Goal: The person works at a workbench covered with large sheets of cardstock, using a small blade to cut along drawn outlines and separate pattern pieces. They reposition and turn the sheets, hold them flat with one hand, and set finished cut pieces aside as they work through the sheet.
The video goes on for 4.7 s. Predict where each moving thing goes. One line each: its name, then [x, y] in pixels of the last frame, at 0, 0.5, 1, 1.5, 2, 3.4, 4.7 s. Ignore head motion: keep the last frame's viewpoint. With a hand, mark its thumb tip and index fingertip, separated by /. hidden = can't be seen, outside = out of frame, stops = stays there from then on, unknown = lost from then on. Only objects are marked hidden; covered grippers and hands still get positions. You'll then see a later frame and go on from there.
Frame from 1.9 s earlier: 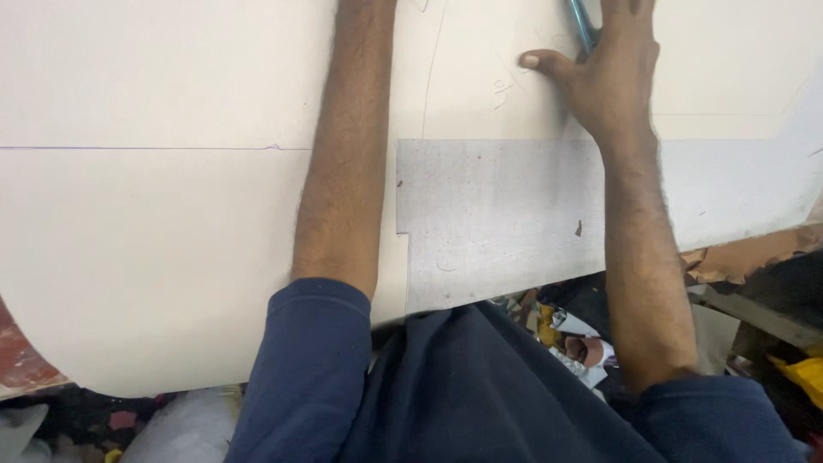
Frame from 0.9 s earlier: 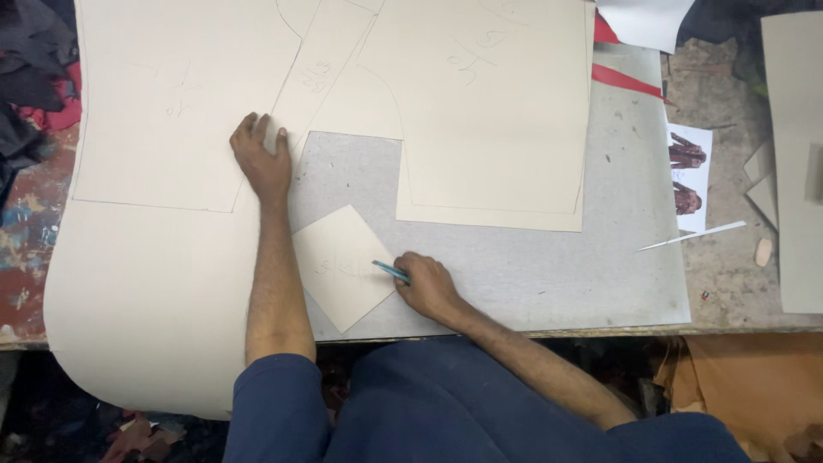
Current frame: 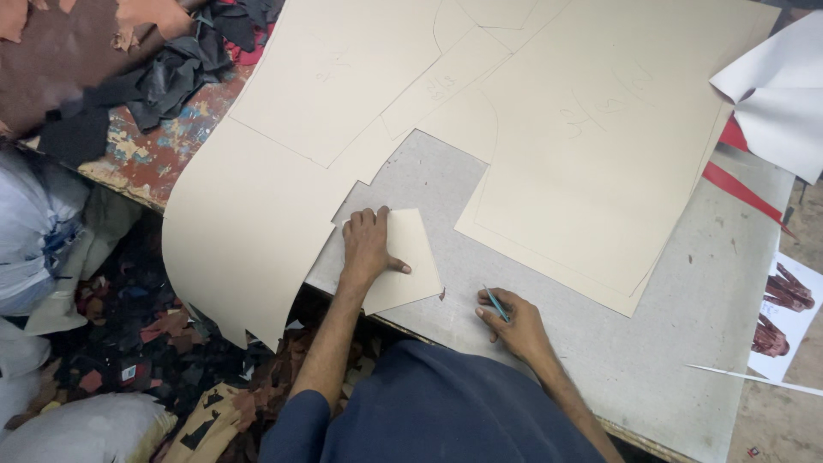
blue craft knife: [496, 305] [494, 322] [767, 396] [654, 302] [652, 454] [548, 234] [546, 189]
small square cardstock piece: [396, 261] [446, 289] outside outside outside outside hidden
large cardstock sheet with outlines: [399, 109] [399, 109] [399, 109] [415, 99] [398, 183] [419, 209] [412, 198]
left hand: [410, 274]/[383, 208] [434, 256]/[427, 235] [329, 165]/[305, 138] [213, 164]/[190, 164] [129, 269]/[123, 277] [506, 165]/[513, 142] [520, 169]/[520, 146]
right hand: [480, 310]/[484, 296] [471, 330]/[483, 310] [749, 360]/[748, 359] [627, 297]/[661, 310] [629, 439]/[661, 443] [543, 242]/[557, 227] [548, 174]/[558, 166]

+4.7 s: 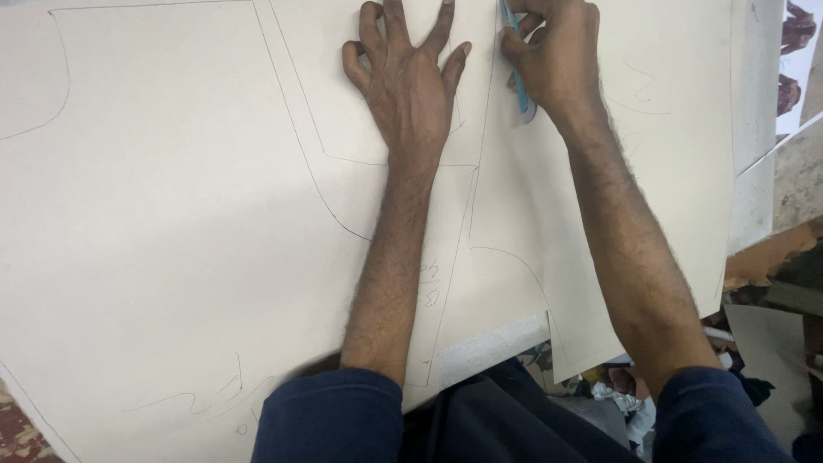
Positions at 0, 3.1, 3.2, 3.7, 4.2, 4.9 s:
blue craft knife: [517, 58] [649, 370] [630, 363] [774, 327] [641, 195] outside
large cardstock sheet with outlines: [347, 193] [347, 208] [330, 203] [210, 237] [244, 243] [267, 231]
wide curved cardstock panel: hidden [611, 194] [601, 192] [665, 184] outside outside
left hand: [465, 49]/[443, 9] [483, 61]/[486, 29] [474, 49]/[483, 12] [427, 19]/outside [432, 46]/outside [397, 330]/[367, 364]
right hand: [509, 32]/[514, 9] [631, 347]/[630, 349] [632, 342]/[622, 347] [748, 316]/[763, 307] [806, 149]/[820, 147] outside

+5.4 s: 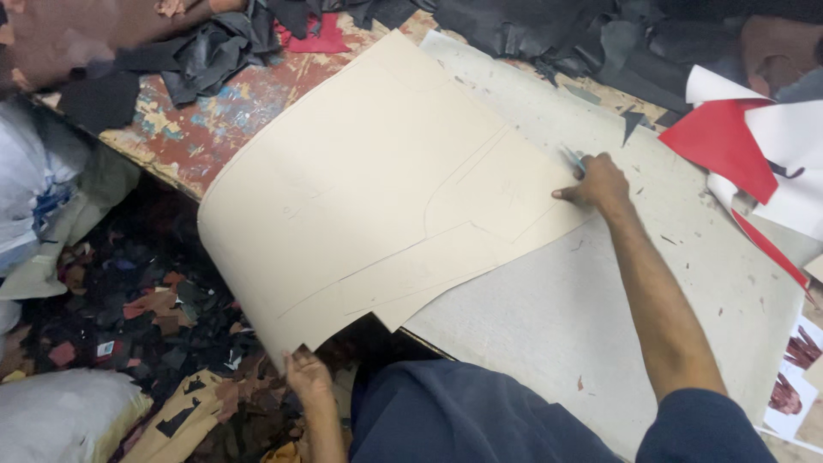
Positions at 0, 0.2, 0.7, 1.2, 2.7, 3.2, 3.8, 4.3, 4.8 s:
blue craft knife: [574, 161] [561, 246] [541, 252] [715, 400] outside [529, 203] [546, 172] [541, 199] [526, 239]
large cardstock sheet with outlines: [386, 193] [374, 191] [334, 139] [354, 140] [503, 249] stops
left hand: [277, 353]/[290, 341] [234, 343]/[236, 340] [211, 259]/[153, 221] [236, 260]/[221, 233] [401, 289]/[413, 304] [494, 204]/[497, 170] [509, 221]/[508, 190] [513, 216]/[514, 191] [514, 213]/[515, 187]
right hand: [552, 195]/[579, 182] [547, 257]/[565, 245] [543, 235]/[525, 242] [664, 353]/[668, 347] outside [533, 222]/[541, 203] [545, 184]/[552, 170] [539, 212]/[548, 198] [523, 251]/[531, 235]

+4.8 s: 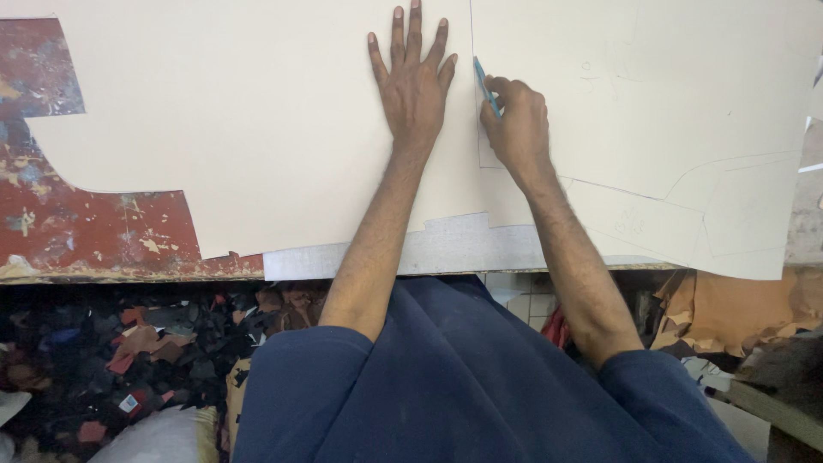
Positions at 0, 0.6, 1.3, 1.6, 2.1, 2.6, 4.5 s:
blue craft knife: [486, 87] [490, 175] [503, 274] [612, 272] [551, 251] [501, 267] [606, 393]
large cardstock sheet with outlines: [457, 116] [457, 116] [457, 116] [457, 116] [457, 116] [457, 116] [598, 120]
blank notched cardstock offcut: hidden hidden [257, 105] [249, 87] [225, 83] [302, 115] hidden
left hand: [455, 57]/[442, 21] [448, 52]/[436, 20] [431, 46]/[412, 6] [350, 26]/outside outside [327, 137]/[326, 81] [434, 127]/[371, 129]
right hand: [488, 104]/[490, 79] [490, 188]/[492, 164] [517, 279]/[513, 260] [600, 275]/[610, 271] [542, 256]/[546, 253] [485, 248]/[539, 211] [608, 386]/[597, 375]

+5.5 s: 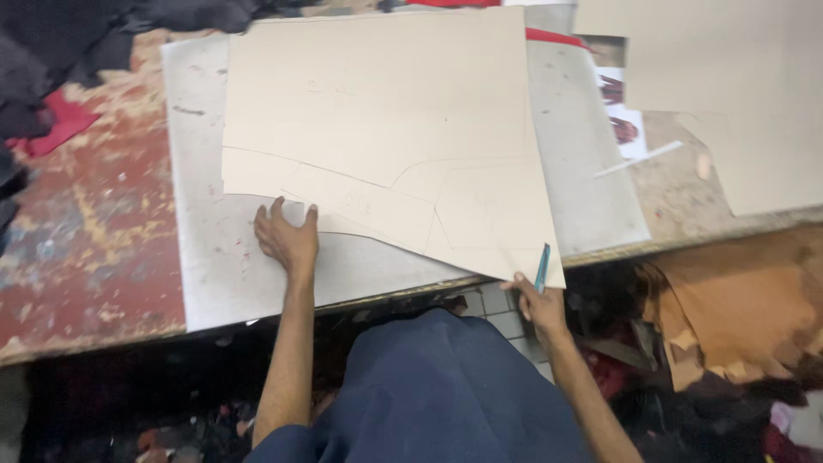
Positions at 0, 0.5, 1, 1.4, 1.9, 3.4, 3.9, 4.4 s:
blue craft knife: [543, 268] [529, 231] [253, 169] [206, 172] hidden [323, 190] [371, 202] [378, 193]
large cardstock sheet with outlines: [386, 135] [375, 162] [397, 133] [408, 128] stops
left hand: [319, 211]/[280, 199] [325, 225]/[255, 204] [295, 214]/[213, 200] [294, 211]/[212, 197] [300, 207]/[218, 193] unknown
right hand: [520, 273]/[517, 275] [535, 243]/[526, 248] [265, 172]/[246, 162] [222, 172]/[201, 168] [231, 169]/[245, 166] [339, 189]/[323, 182] [383, 203]/[367, 196] [391, 189]/[376, 190]

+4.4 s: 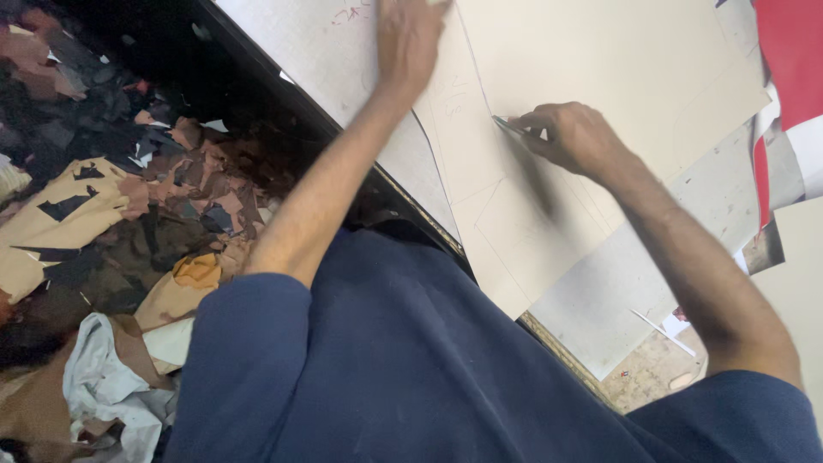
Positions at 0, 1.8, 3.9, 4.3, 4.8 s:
blue craft knife: [511, 127] [562, 128] [650, 283] [559, 266] [558, 281]
narrow angular cardstock piece: hidden hidden [506, 209] [497, 189] [474, 167]
left hand: [452, 34]/[441, 14] [489, 143]/[458, 125] unknown
right hand: [524, 139]/[512, 122] [569, 132]/[569, 124] [657, 296]/[644, 275] [549, 278]/[543, 259] [541, 284]/[544, 273]

